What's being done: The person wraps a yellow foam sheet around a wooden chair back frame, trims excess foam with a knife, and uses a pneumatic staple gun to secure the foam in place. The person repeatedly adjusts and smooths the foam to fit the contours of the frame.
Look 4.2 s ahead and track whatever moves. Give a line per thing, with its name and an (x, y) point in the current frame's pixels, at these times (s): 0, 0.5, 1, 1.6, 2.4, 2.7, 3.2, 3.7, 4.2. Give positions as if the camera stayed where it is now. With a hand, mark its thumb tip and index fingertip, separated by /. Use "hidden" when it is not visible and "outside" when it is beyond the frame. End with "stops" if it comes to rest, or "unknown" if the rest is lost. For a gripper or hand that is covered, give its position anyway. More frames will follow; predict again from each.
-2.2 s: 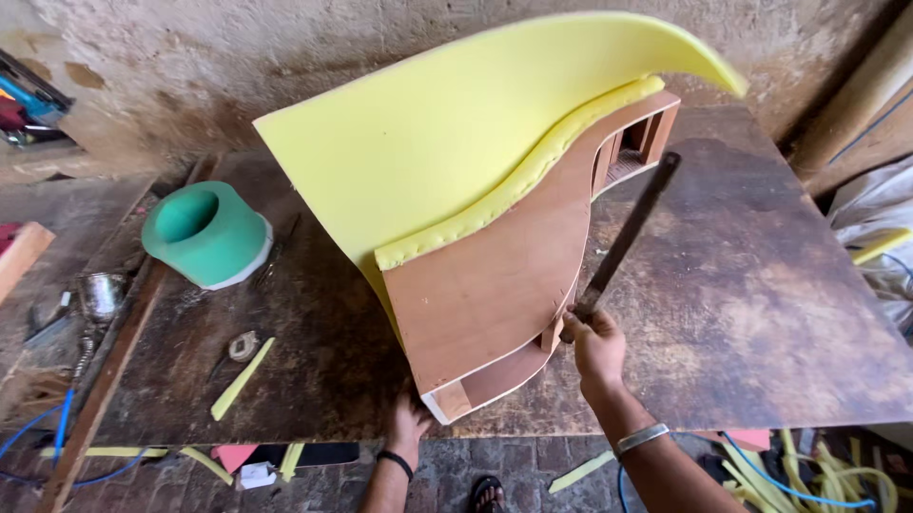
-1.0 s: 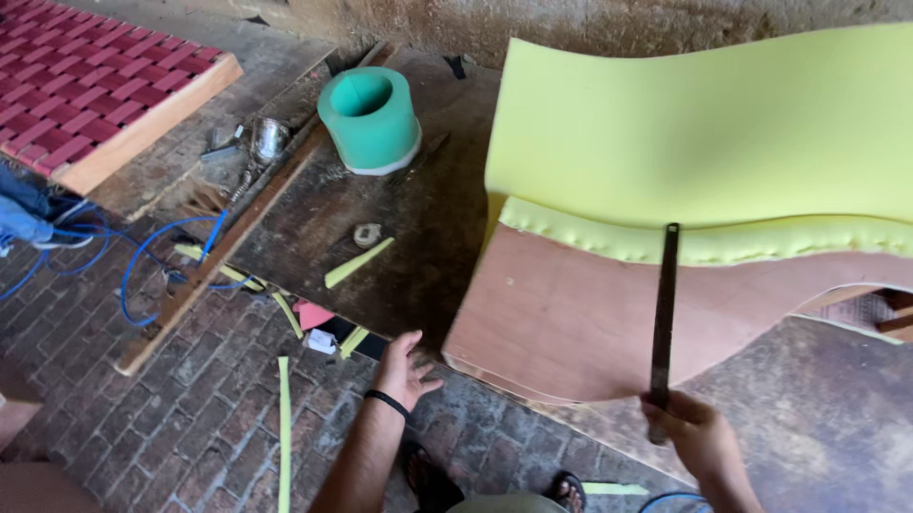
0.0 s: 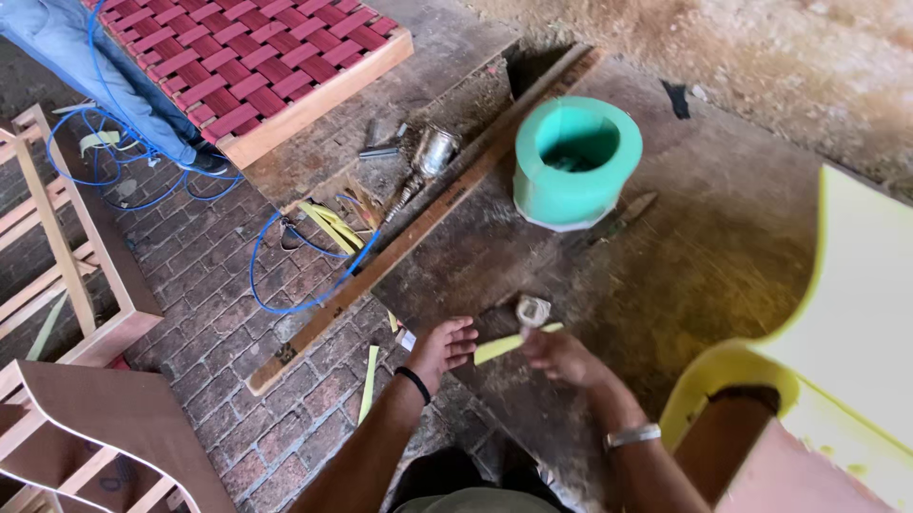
metal spray gun: (425, 167) (427, 175) (431, 174) (557, 186) outside outside outside hidden hidden
blue air hose: (264, 304) (264, 304) (264, 304) (264, 304) (587, 508) outside outside outside outside
left hand: (458, 322)/(471, 323) (418, 238)/(407, 226) (427, 228)/(417, 229) (498, 306)/(500, 274) outside/(585, 495) outside outside outside outside
right hand: (523, 337)/(518, 336) (497, 270)/(492, 272) (482, 266)/(483, 269) (508, 242)/(543, 224) outside outside outside outside outside

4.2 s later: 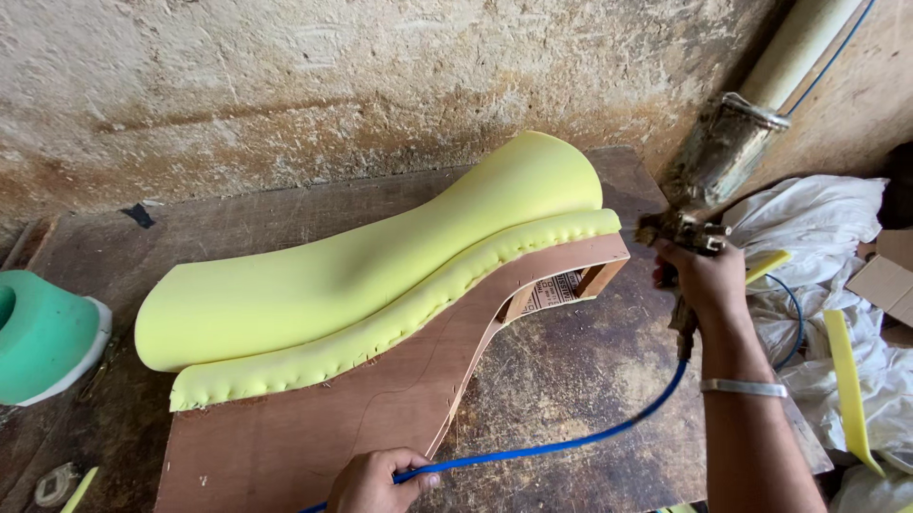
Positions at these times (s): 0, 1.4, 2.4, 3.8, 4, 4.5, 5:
metal spray gun: (702, 200) (309, 450) (481, 365) (606, 300) (623, 286) (737, 262) (749, 274)
blue air hose: (442, 466) outside outside outside outside outside outside
left hand: (438, 481)/(430, 473) outside outside (324, 377)/(328, 376) (322, 379)/(327, 382) (422, 367)/(419, 368) (509, 425)/(504, 423)
right hand: (663, 240)/(666, 240) outside (468, 458)/(478, 424) (593, 363)/(594, 350) (602, 348)/(604, 325) (688, 313)/(693, 299) (703, 318)/(711, 306)

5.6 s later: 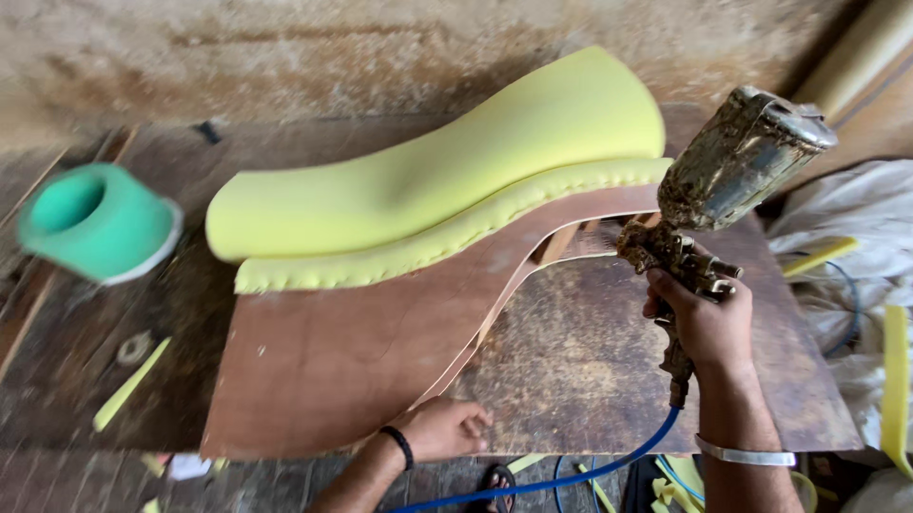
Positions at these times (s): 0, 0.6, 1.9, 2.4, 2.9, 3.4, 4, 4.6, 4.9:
metal spray gun: (706, 214) (364, 252) (488, 359) (664, 216) (649, 174) (318, 211) (25, 249) outside outside
blue air hose: (528, 487) outside (340, 507) (418, 447) (417, 426) (235, 477) outside outside outside
left hand: (481, 450)/(483, 431) outside outside (413, 457)/(413, 442) (409, 434)/(411, 413) (221, 485)/(227, 455) outside outside outside
right hand: (656, 274)/(664, 253) (383, 310)/(384, 287) (519, 417)/(528, 403) (639, 276)/(647, 270) (620, 243)/(629, 217) (367, 272)/(376, 262) (99, 294)/(109, 274) outside/(34, 295) outside/(29, 306)

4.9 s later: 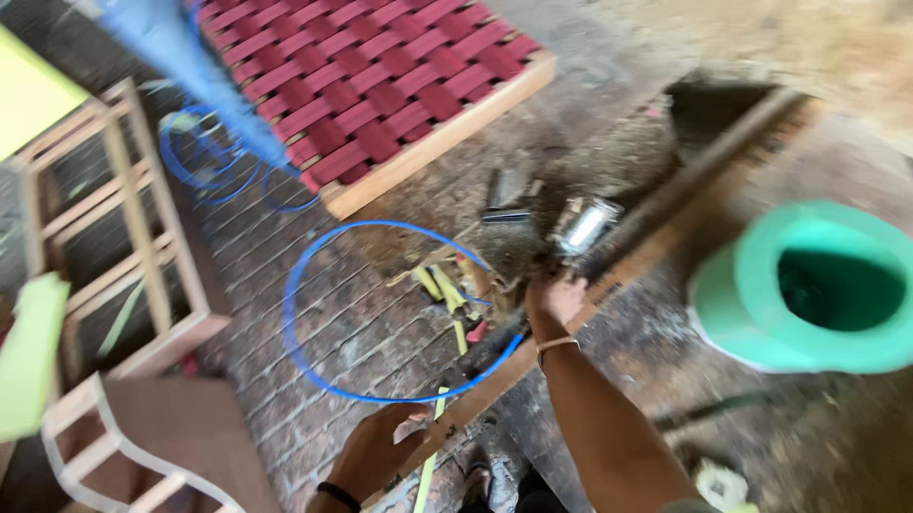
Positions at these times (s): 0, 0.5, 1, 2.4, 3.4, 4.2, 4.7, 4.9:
metal spray gun: (578, 242) (602, 311) hidden hidden hidden hidden hidden hidden
left hand: (423, 434)/(423, 410) outside outside outside outside outside outside outside
right hand: (535, 268)/(571, 258) outside outside unknown

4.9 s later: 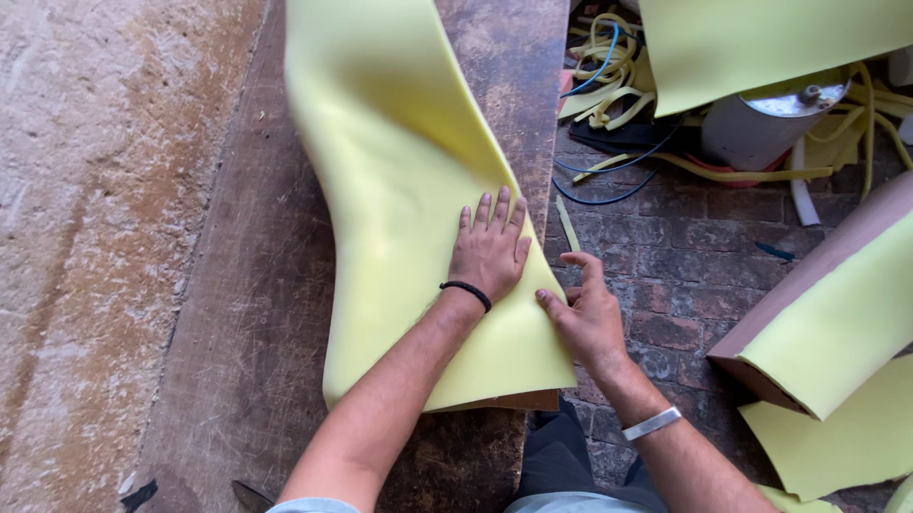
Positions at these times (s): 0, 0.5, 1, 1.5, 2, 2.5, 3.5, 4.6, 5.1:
yellow foam sheet: (421, 192) (417, 209) (408, 230) (380, 195) (357, 152) (349, 129) (349, 143) (358, 160) (349, 152)
left hand: (528, 239)/(521, 197) (537, 254)/(534, 209) (519, 299)/(489, 261) (458, 231)/(412, 205) (408, 165)/(359, 160) (325, 86)/(281, 107) (331, 100)/(284, 115) (352, 92)/(297, 81) (338, 65)/(290, 52)
right hand: (543, 293)/(567, 260) (537, 293)/(558, 260) (521, 289)/(542, 263) (486, 227)/(505, 203) (399, 119)/(407, 102) (362, 45)/(365, 56) (408, 107)/(409, 120) (428, 71)/(429, 78) (401, 28)/(396, 27)

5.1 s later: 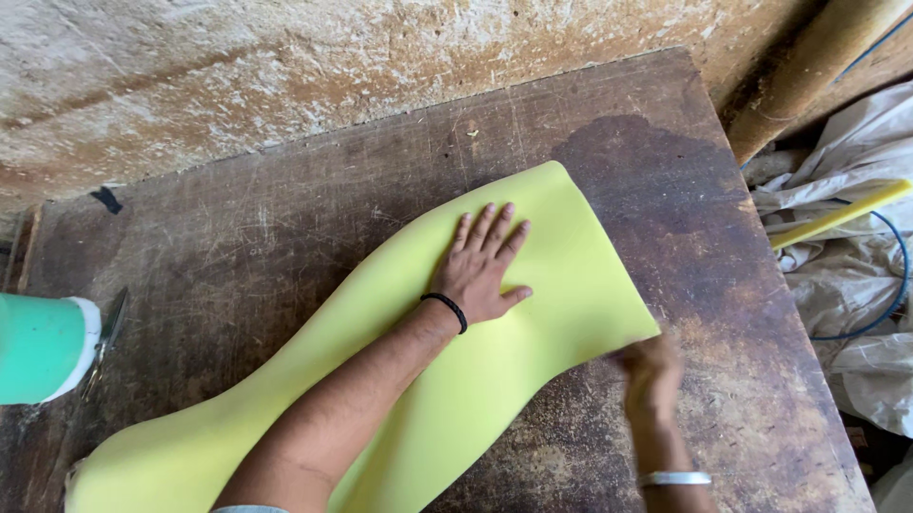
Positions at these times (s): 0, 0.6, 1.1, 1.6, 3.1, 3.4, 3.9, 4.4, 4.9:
yellow foam sheet: (414, 349) (396, 350) (375, 382) (346, 409) (356, 348) (349, 357) (343, 368) (325, 373) (335, 389)
left hand: (527, 289)/(523, 219) (505, 300)/(532, 287) (399, 262)/(366, 234) (503, 427)/(487, 387) (352, 382)/(290, 356) (369, 380)/(313, 344) (184, 378)/(169, 374) (164, 377)/(167, 380) (213, 370)/(205, 378)
right hand: (633, 331)/(634, 322) (482, 192)/(510, 149) (489, 186)/(522, 141) (456, 203)/(461, 156) (402, 236)/(405, 192) (309, 334)/(296, 284) (314, 329)/(303, 277) (185, 437)/(172, 374) (260, 380)/(266, 316)

